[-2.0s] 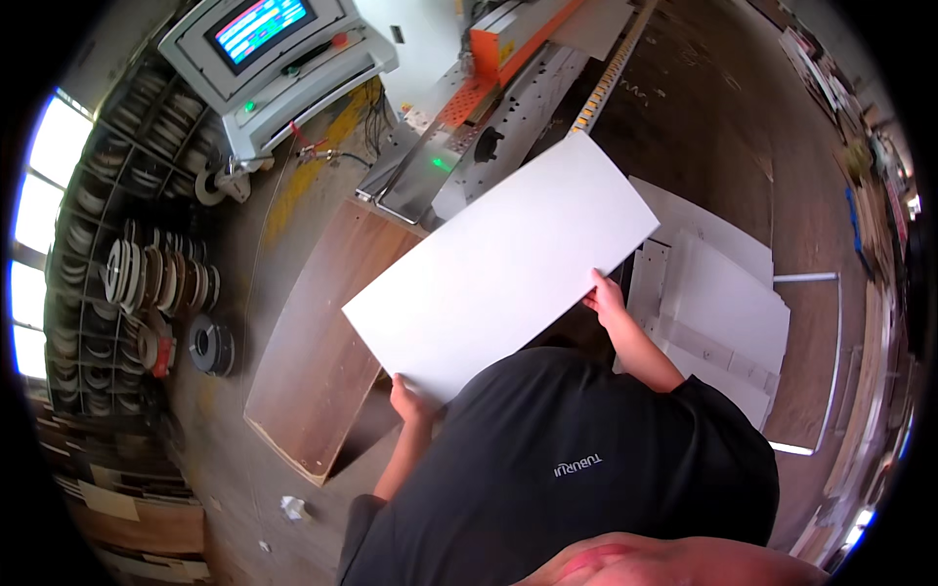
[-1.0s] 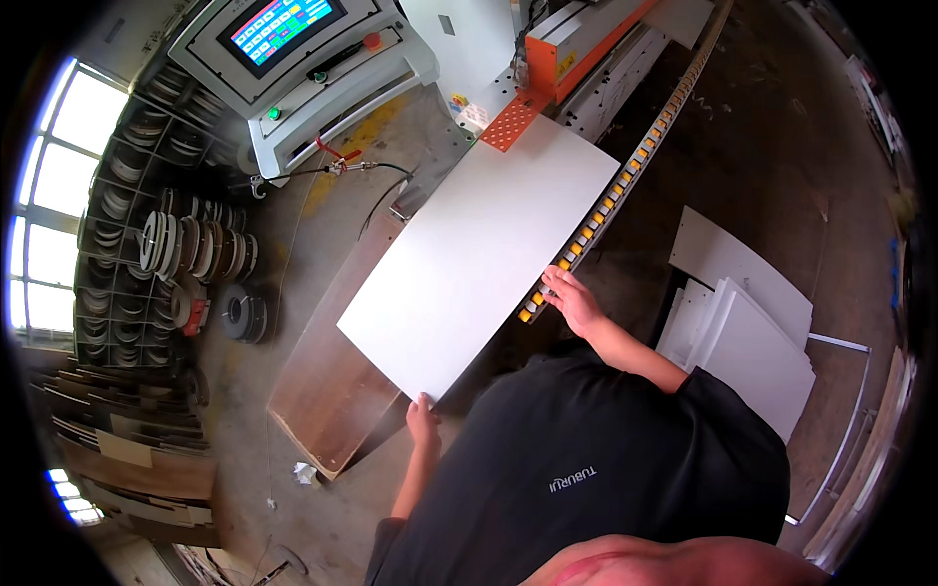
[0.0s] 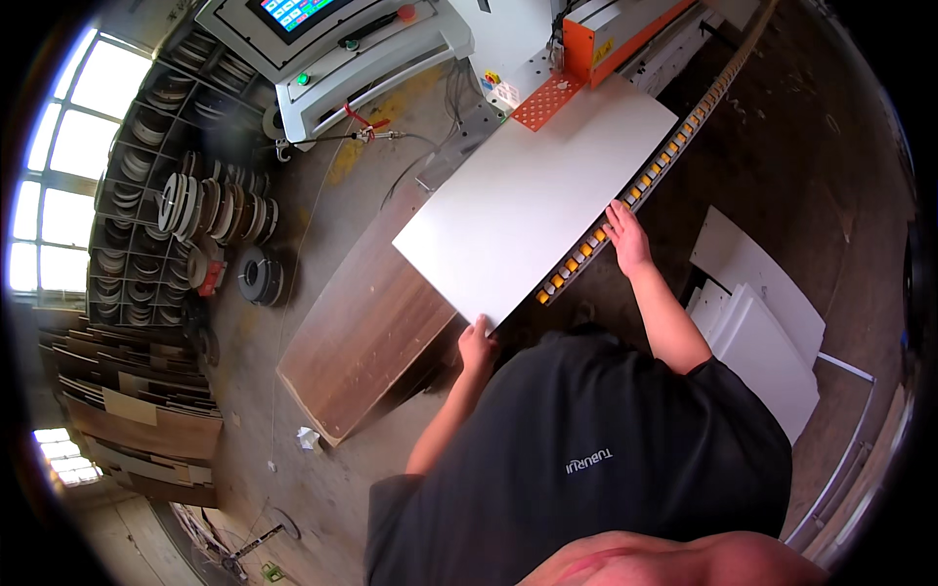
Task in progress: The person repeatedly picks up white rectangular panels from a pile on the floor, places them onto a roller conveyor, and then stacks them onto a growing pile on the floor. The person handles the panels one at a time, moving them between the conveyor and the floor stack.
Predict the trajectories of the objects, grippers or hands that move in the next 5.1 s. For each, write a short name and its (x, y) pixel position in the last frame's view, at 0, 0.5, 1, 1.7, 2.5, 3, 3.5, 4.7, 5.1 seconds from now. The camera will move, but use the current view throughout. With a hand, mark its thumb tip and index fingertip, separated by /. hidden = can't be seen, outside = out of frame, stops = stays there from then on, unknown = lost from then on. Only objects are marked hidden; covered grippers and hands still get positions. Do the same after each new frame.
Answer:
white rectangular panel: (531, 193) (699, 58) (699, 58) (699, 58) (699, 58) (699, 58) (699, 58) hidden hidden
white rectangular panel: (765, 396) (765, 396) (765, 396) (699, 473) (698, 463) (654, 424) (623, 346) (492, 236) (507, 220)
left hand: (482, 315)/(494, 328) (517, 320)/(521, 318) (482, 356)/(482, 354) (536, 416)/(533, 410) (631, 426)/(627, 423) (574, 377)/(563, 387) (477, 354)/(487, 363) (427, 365)/(435, 374) (438, 358)/(447, 369)
right hand: (625, 208)/(616, 202) (631, 374)/(626, 376) (603, 455)/(595, 459) (643, 465)/(625, 469) (619, 460)/(608, 451) (636, 463)/(627, 454) (669, 400)/(659, 397) (564, 271)/(560, 264) (582, 263)/(572, 253)

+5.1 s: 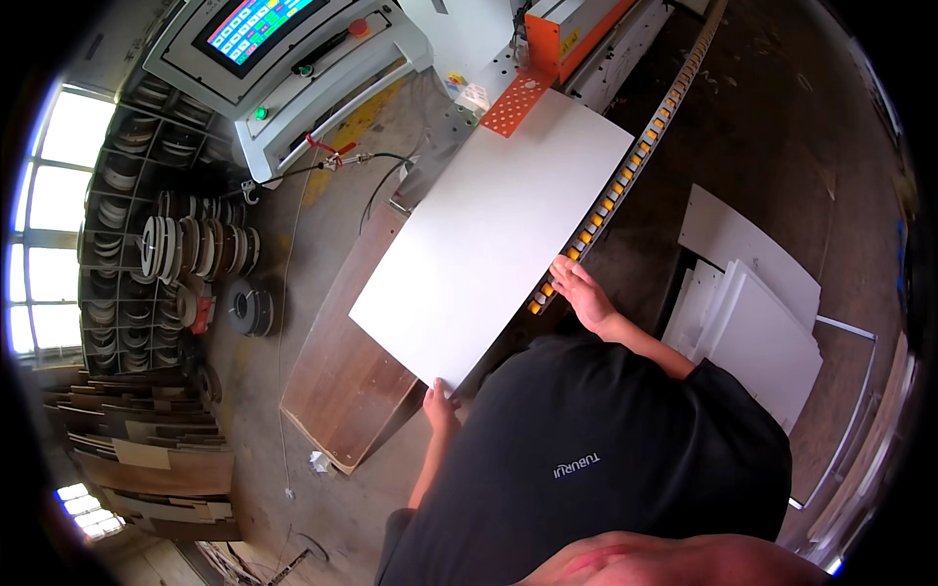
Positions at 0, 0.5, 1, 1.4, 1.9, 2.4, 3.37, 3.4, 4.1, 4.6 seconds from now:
white rectangular panel: (488, 234) (510, 204) (552, 164) (552, 164) (552, 164) (552, 164) (552, 164) (552, 164) (552, 164) hidden
white rectangular panel: (759, 378) (759, 378) (759, 378) (759, 378) (729, 458) (725, 462) (686, 430) (685, 431) (634, 350) (506, 294)
left hand: (437, 378)/(447, 387) (472, 332)/(484, 339) (509, 338)/(512, 336) (465, 371)/(464, 368) (544, 398)/(542, 397) (561, 399)/(556, 397) (598, 381)/(592, 389) (602, 380)/(595, 389) (467, 377)/(479, 380) (425, 411)/(435, 413)
right hand: (570, 270)/(558, 258) (601, 219)/(592, 210) (620, 346)/(617, 346) (593, 450)/(596, 449) (632, 443)/(621, 447) (636, 448)/(623, 438) (646, 463)/(638, 453) (647, 463)/(639, 453) (660, 403)/(644, 393) (578, 324)/(581, 329)

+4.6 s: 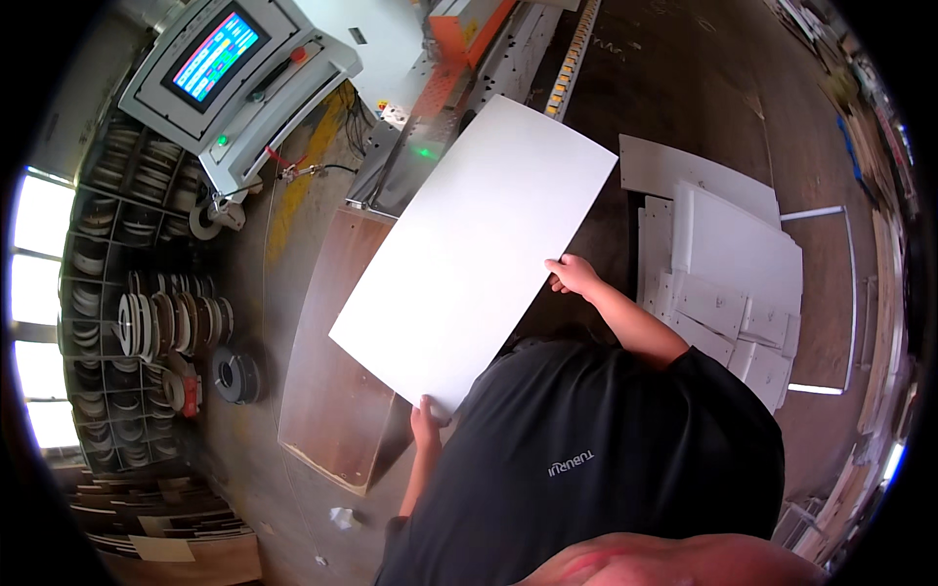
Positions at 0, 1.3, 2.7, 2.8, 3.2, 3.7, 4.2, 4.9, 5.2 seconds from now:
white rectangular panel: (469, 249) (450, 202) (492, 90) stops
white rectangular panel: (740, 246) (740, 246) (740, 246) (740, 246) (737, 249) (740, 255) (710, 240) (591, 228) (531, 214)
left hand: (422, 397)/(434, 399) (439, 339)/(452, 349) (503, 302)/(500, 307) (515, 296)/(511, 301) (568, 291)/(561, 296) (606, 263)/(600, 270) (627, 232)/(621, 237) (477, 276)/(488, 292) (431, 335)/(446, 335)
right hand: (547, 264)/(552, 272) (535, 192)/(529, 192) (629, 324)/(627, 329) (644, 305)/(636, 309) (698, 286)/(685, 290) (688, 284)/(672, 283) (685, 289)/(668, 286) (658, 275)/(648, 282) (614, 221)/(608, 229)

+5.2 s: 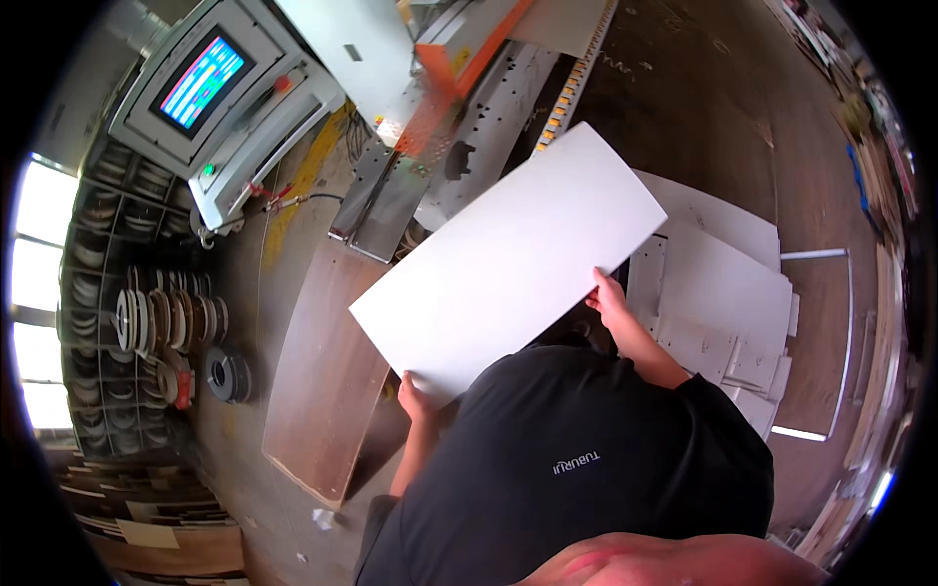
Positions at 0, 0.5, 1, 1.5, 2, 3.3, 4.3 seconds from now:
white rectangular panel: (509, 261) (420, 268) (410, 260) (414, 251) (433, 219) (500, 115) (500, 115)
white rectangular panel: (725, 286) (725, 286) (725, 286) (725, 286) (725, 286) (696, 309) (659, 293)
left hand: (405, 373)/(420, 372) (393, 408)/(407, 409) (392, 397)/(404, 398) (394, 391)/(406, 392) (413, 341)/(426, 346) (519, 364)/(513, 362) (622, 306)/(617, 310)
right hand: (595, 269)/(590, 276) (491, 273)/(493, 277) (483, 271)/(478, 263) (491, 260)/(483, 255) (517, 214)/(505, 214) (666, 311)/(656, 324) (636, 333)/(619, 327)

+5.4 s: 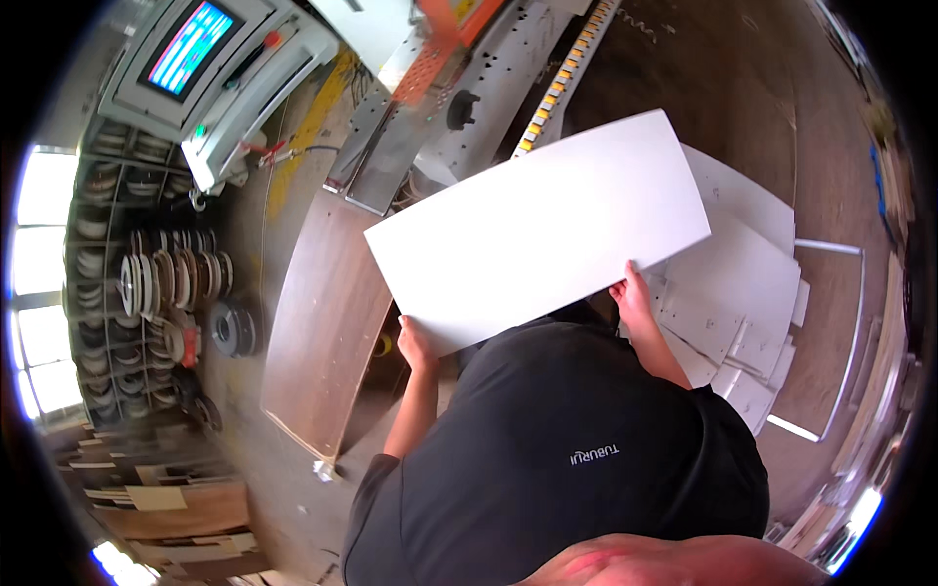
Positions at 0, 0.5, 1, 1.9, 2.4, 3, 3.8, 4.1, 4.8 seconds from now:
white rectangular panel: (539, 227) (431, 238) (433, 243) (407, 219) (424, 195) (444, 146) (515, 63) stops
left hand: (403, 316)/(424, 319) (387, 370)/(401, 368) (392, 377)/(409, 374) (386, 364)/(402, 364) (400, 333)/(415, 333) (428, 263)/(444, 272) (527, 310)/(523, 305) (523, 308)/(515, 307) (565, 286)/(560, 290)
right hand: (630, 262)/(621, 265) (530, 207)/(531, 213) (529, 201)/(532, 209) (483, 218)/(484, 211) (503, 180)/(500, 175) (597, 277)/(595, 280) (664, 293)/(651, 294) (677, 286)/(660, 286) (643, 313)/(625, 306)

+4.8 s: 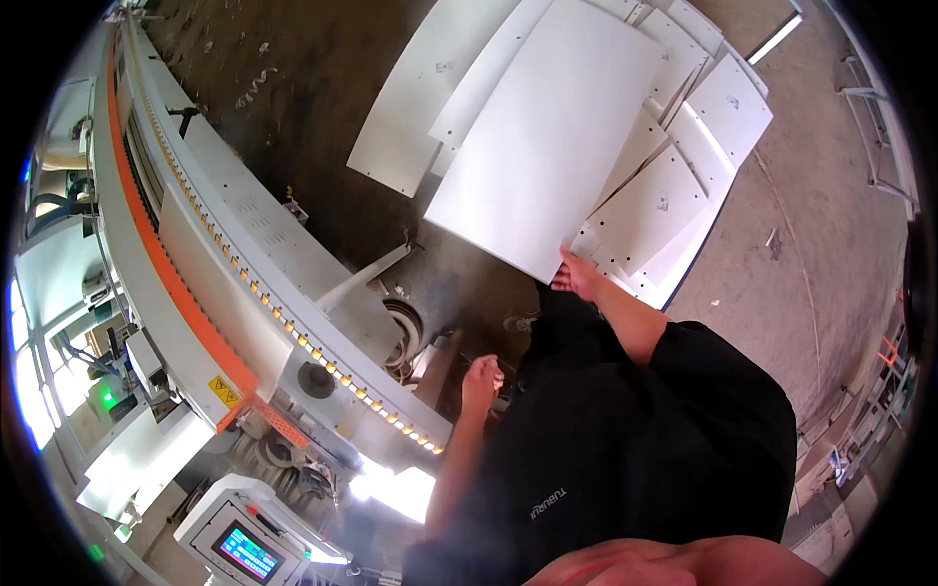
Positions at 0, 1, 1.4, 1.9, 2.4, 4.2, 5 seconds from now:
white rectangular panel: (542, 135) (459, 333) (415, 402) (403, 468) (393, 482) (307, 403) (307, 403)
white panel with drilled holes: (481, 85) (481, 85) (481, 85) (481, 85) (481, 85) (481, 85) (517, 87)
left hand: (492, 363)/(497, 360) (436, 426)/(456, 424) (469, 474)/(479, 460) (515, 491)/(525, 479) (502, 494)/(512, 484) (416, 446)/(420, 440) (480, 403)/(481, 401)
right hand: (562, 247)/(548, 259) (568, 239)/(563, 247) (488, 290)/(492, 294) (417, 400)/(428, 390) (409, 439)/(406, 420) (593, 290)/(596, 292) (537, 167)/(535, 180)

